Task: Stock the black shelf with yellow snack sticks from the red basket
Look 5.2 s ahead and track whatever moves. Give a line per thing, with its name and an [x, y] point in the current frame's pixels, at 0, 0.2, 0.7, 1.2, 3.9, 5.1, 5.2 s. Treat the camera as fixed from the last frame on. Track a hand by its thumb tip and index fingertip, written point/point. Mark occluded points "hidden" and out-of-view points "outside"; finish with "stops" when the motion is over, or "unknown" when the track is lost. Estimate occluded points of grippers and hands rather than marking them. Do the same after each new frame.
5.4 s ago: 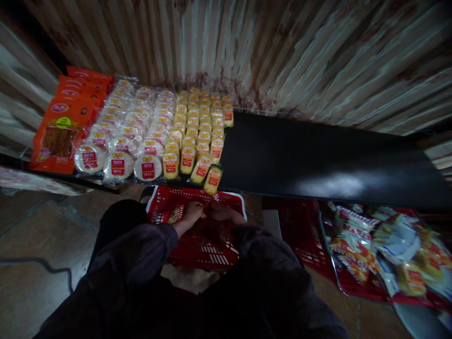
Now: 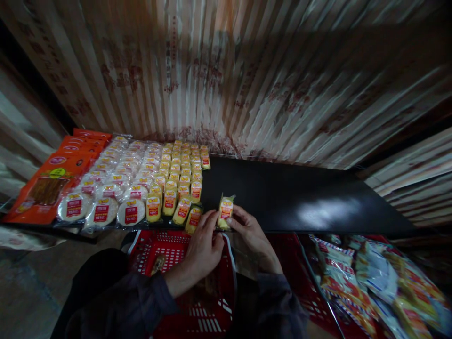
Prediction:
yellow snack pack with red label: [225, 212] [223, 203] [219, 193] [217, 186] [206, 164] stops
left hand: [218, 235]/[222, 212] [222, 231]/[224, 209] [223, 218]/[224, 202] [223, 208]/[225, 196] [217, 171]/[215, 163] [224, 209]/[231, 198] [215, 218]/[223, 206]
right hand: [227, 219]/[223, 207] [224, 209]/[227, 196] [220, 198]/[222, 193] [218, 191]/[220, 186] [216, 154]/[210, 154] [224, 183]/[217, 178] [223, 187]/[215, 183]

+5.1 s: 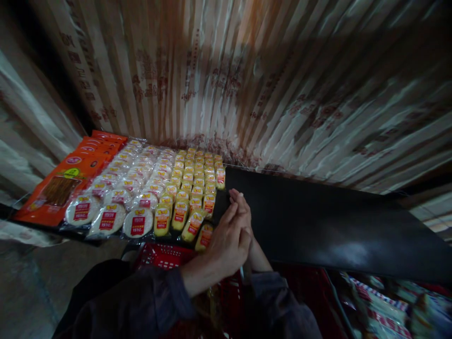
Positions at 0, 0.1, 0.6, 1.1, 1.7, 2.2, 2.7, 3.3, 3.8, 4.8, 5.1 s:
yellow snack pack with red label: [205, 237] [205, 237] [204, 238] [211, 238] [214, 233] [214, 220] [211, 215] stops
left hand: [241, 232]/[250, 219] [231, 243]/[241, 228] [195, 275]/[209, 251] [202, 277]/[216, 258] [206, 265]/[222, 250] [207, 253]/[218, 234] [209, 256]/[221, 233] [209, 259]/[217, 238] [209, 258]/[215, 235] [188, 268]/[199, 261] [188, 265]/[200, 257]
right hand: [240, 200]/[231, 192] [239, 204]/[229, 197] [219, 232]/[218, 222] [223, 231]/[221, 221] [224, 229]/[224, 220] [215, 225]/[218, 215] [214, 218]/[217, 212] [213, 215]/[215, 217] [214, 214]/[214, 218] [200, 233]/[195, 238] [200, 232]/[193, 234]

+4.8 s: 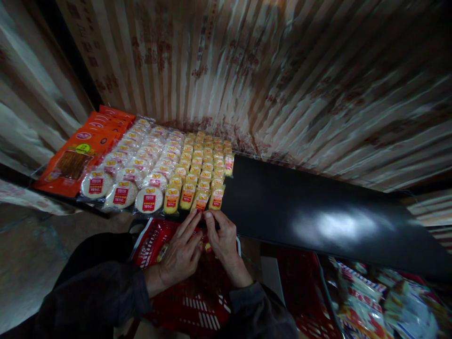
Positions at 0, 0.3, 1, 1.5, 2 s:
left hand: [196, 243]/[205, 237] [195, 240]/[206, 235] [199, 237]/[212, 231] stops
right hand: [208, 214]/[203, 218] [209, 213]/[202, 214] [232, 203]/[228, 191] [224, 199]/[226, 187] [220, 199]/[225, 186]

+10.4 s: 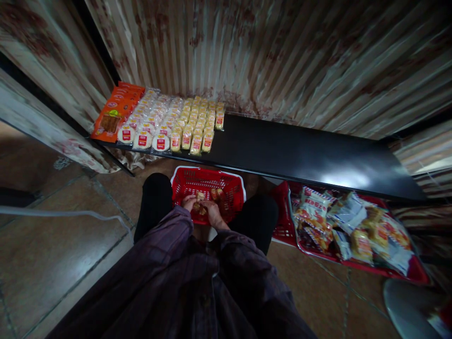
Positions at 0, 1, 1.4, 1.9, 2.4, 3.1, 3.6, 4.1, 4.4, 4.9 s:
yellow snack pack with red label: [200, 198] [197, 200] [196, 203] [201, 196] [205, 195] [205, 192] [216, 181] [225, 159] [227, 149] [226, 137]
right hand: [201, 202]/[201, 202] [203, 199]/[201, 196] [204, 198]/[202, 197] [204, 198]/[203, 197] [203, 198]/[204, 198] [207, 195]/[205, 191] [217, 187]/[217, 183] [226, 167]/[227, 161] [227, 156]/[229, 150] [227, 144]/[228, 137]

